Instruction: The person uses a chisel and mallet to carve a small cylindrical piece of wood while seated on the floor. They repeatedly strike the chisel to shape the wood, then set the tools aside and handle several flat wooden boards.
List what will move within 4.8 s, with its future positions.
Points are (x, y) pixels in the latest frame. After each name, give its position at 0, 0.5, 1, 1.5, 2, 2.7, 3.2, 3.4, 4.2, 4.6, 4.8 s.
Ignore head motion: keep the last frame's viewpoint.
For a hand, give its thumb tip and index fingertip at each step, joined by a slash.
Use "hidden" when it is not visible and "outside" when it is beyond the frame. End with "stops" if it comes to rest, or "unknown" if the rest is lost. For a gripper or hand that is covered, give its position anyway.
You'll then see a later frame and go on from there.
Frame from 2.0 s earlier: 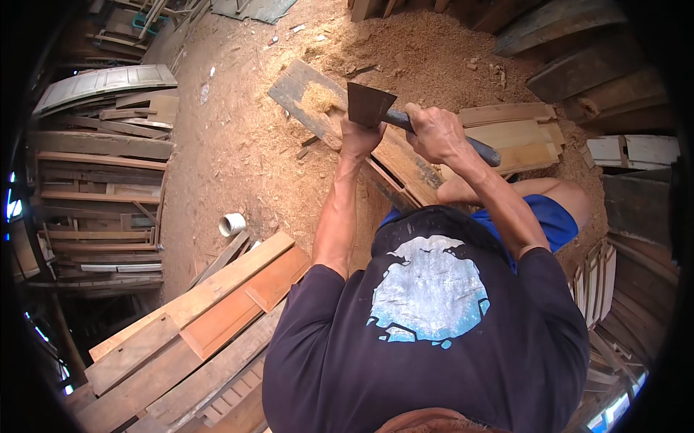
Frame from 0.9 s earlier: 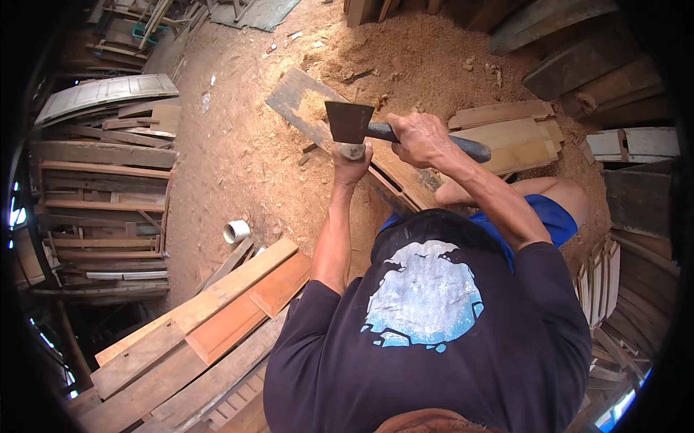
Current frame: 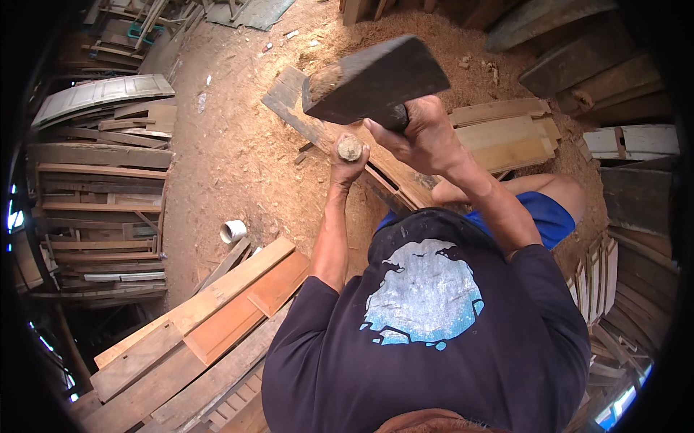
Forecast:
black-handled hatchet used as a mallet: (377, 87) (385, 118) (465, 77) (479, 52) (392, 52) (395, 96) (378, 55) (444, 45) (356, 76) (344, 111) (345, 67)
wooden-handled chisel: (349, 149) (337, 138) (349, 112) (353, 116) (350, 132) (340, 136) (339, 130) (343, 116) (344, 141) (347, 150) (346, 140)
left hand: (369, 146)/(359, 142) (354, 131)/(346, 127) (368, 112)/(358, 111) (370, 116)/(361, 115) (369, 130)/(361, 126) (358, 134)/(349, 122) (359, 121)/(349, 123) (364, 113)/(355, 112) (364, 138)/(354, 135) (365, 142)/(357, 140) (365, 137)/(358, 134)
right hand: (378, 133)/(377, 115) (402, 167)/(401, 151) (437, 134)/(448, 131) (436, 107)/(448, 105) (392, 105)/(397, 90) (363, 119)/(363, 109) (373, 108)/(386, 97) (409, 102)/(420, 98) (387, 116)/(383, 97) (385, 134)/(384, 120) (365, 120)/(363, 100)

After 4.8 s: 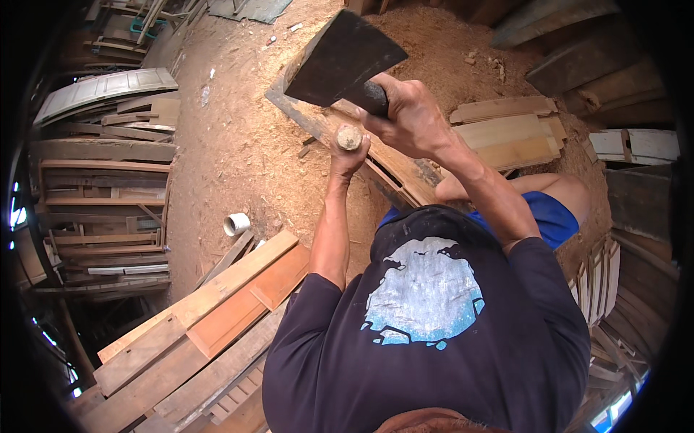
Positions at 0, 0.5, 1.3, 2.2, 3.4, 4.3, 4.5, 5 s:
black-handled hatchet used as a mallet: (347, 65) (355, 109) (451, 48) (368, 78) (386, 75) (403, 49) (368, 103) (358, 112)
wooden-handled chisel: (349, 137) (355, 144) (346, 111) (363, 131) (359, 133) (360, 124) (369, 132) (359, 147)
left hand: (369, 134)/(361, 132) (372, 141)/(363, 138) (367, 110)/(355, 107) (379, 129)/(370, 119) (377, 132)/(367, 126) (377, 123)/(370, 118) (385, 125)/(375, 114) (377, 141)/(368, 136)
right hand: (367, 119)/(365, 99) (383, 134)/(381, 118) (421, 116)/(428, 106) (402, 120)/(402, 103) (387, 119)/(385, 101) (406, 111)/(410, 94) (411, 127)/(409, 111) (402, 139)/(402, 123)

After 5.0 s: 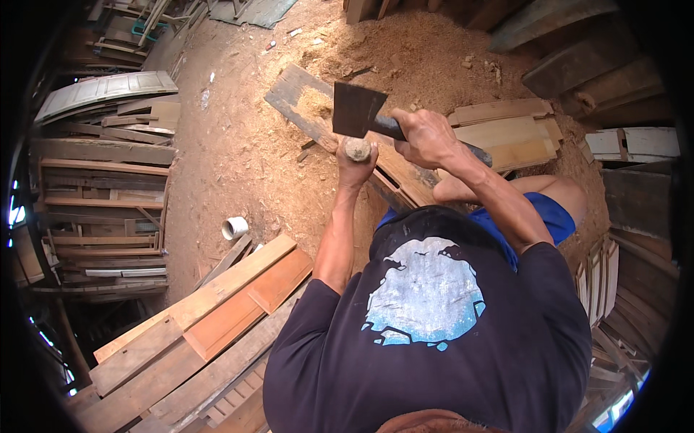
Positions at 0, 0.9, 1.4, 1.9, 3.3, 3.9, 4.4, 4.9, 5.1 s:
black-handled hatchet used as a mallet: (357, 113) (394, 62) (502, 34) (367, 96) (357, 145) (467, 73) (391, 102) (372, 129) (394, 94)
wooden-handled chisel: (358, 148) (343, 125) (356, 120) (371, 139) (366, 161) (350, 133) (372, 130) (375, 151) (365, 138)
left hand: (375, 142)/(367, 137) (364, 120)/(356, 119) (375, 122)/(368, 120) (388, 138)/(379, 131) (377, 151)/(367, 142) (371, 132)/(364, 129) (389, 130)/(381, 123) (388, 139)/(380, 128) (383, 138)/(375, 136)
right hand: (399, 138)/(399, 123) (376, 116)/(392, 113) (434, 87)/(448, 88) (403, 134)/(402, 115) (402, 152)/(399, 139) (421, 127)/(435, 135) (418, 137)/(419, 124) (410, 143)/(409, 129) (414, 141)/(414, 125)

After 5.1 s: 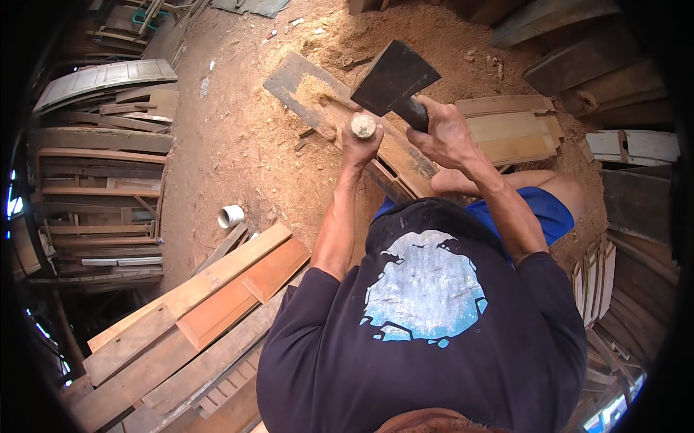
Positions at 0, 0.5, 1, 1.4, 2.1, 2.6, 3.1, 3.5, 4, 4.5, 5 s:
black-handled hatchet used as a mallet: (395, 82) (453, 53) (479, 42) (382, 107) (390, 68) (381, 81) (387, 103) (400, 95) (480, 62) (446, 50) (388, 97)
wooden-handled chisel: (363, 127) (361, 125) (362, 117) (378, 131) (366, 144) (366, 152) (369, 156) (357, 136) (352, 115) (374, 119) (372, 135)
left hand: (382, 128)/(373, 125) (377, 123)/(370, 118) (380, 118)/(372, 113) (393, 122)/(385, 115) (384, 142)/(375, 140) (385, 146)/(375, 145) (387, 153)/(378, 150) (376, 133)/(371, 133) (372, 115)/(365, 113) (389, 120)/(381, 115) (389, 135)/(381, 129)
right hand: (413, 129)/(414, 113) (430, 111)/(435, 98) (438, 102)/(447, 96) (423, 133)/(423, 114) (402, 120)/(399, 101) (397, 125)/(399, 113) (401, 140)/(396, 123) (412, 147)/(405, 128) (443, 118)/(454, 117) (426, 105)/(434, 94) (410, 126)/(412, 111)

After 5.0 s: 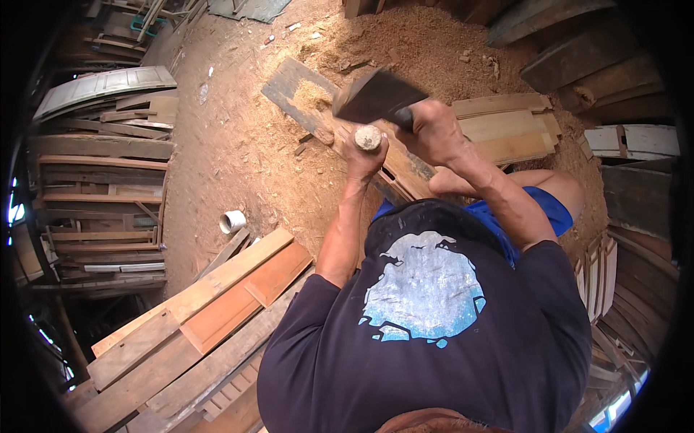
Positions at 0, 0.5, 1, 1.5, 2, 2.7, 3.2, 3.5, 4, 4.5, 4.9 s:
black-handled hatchet used as a mallet: (380, 100) (402, 72) (441, 49) (454, 41) (449, 46) (378, 111) (383, 118) (415, 80) (375, 141) (410, 87) (487, 60)
wooden-handled chisel: (368, 137) (360, 141) (347, 129) (367, 136) (368, 127) (373, 136) (378, 138) (373, 156) (376, 162) (351, 133) (360, 123)
left hand: (384, 137)/(376, 131) (379, 137)/(371, 139) (366, 125)/(363, 125) (383, 133)/(374, 130) (385, 128)/(377, 126) (388, 133)/(380, 129) (394, 136)/(387, 129) (389, 153)/(380, 152) (390, 156)/(375, 144) (373, 129)/(365, 128) (379, 122)/(370, 121)
right hand: (403, 128)/(404, 113) (410, 127)/(412, 113) (418, 113)/(422, 99) (420, 105)/(431, 101) (420, 102)/(426, 94) (415, 133)/(410, 117) (416, 136)/(417, 121) (406, 125)/(406, 110) (407, 157)/(401, 142) (418, 145)/(412, 126) (445, 117)/(457, 114)

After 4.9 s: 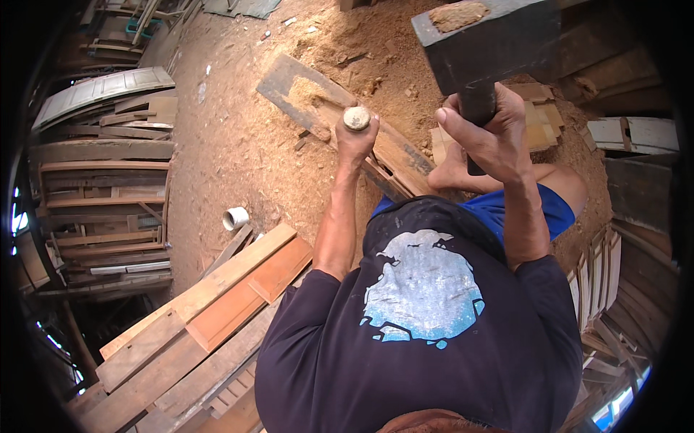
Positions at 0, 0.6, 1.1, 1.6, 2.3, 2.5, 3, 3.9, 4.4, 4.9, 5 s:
black-handled hatchet used as a mallet: (485, 52) (382, 86) (369, 115) (405, 83) (376, 107) (400, 57) (397, 80) (433, 48) (399, 67) (458, 42) (457, 44)
wooden-handled chisel: (357, 118) (370, 140) (373, 150) (351, 119) (374, 132) (375, 129) (362, 128) (374, 135) (369, 132) stops
left hand: (376, 116)/(368, 115) (386, 137)/(377, 132) (388, 147)/(381, 137) (373, 118)/(365, 113) (393, 123)/(385, 117) (393, 130)/(383, 126) (381, 127)/(374, 127) (392, 134)/(383, 131) (388, 134)/(379, 131) stops
right hand: (440, 113)/(453, 110) (395, 133)/(394, 114) (393, 143)/(389, 127) (411, 140)/(411, 121) (416, 132)/(415, 113) (409, 115)/(412, 98) (410, 132)/(411, 114) (414, 107)/(421, 89) (414, 127)/(415, 108) (430, 105)/(437, 94) (429, 105)/(436, 94)

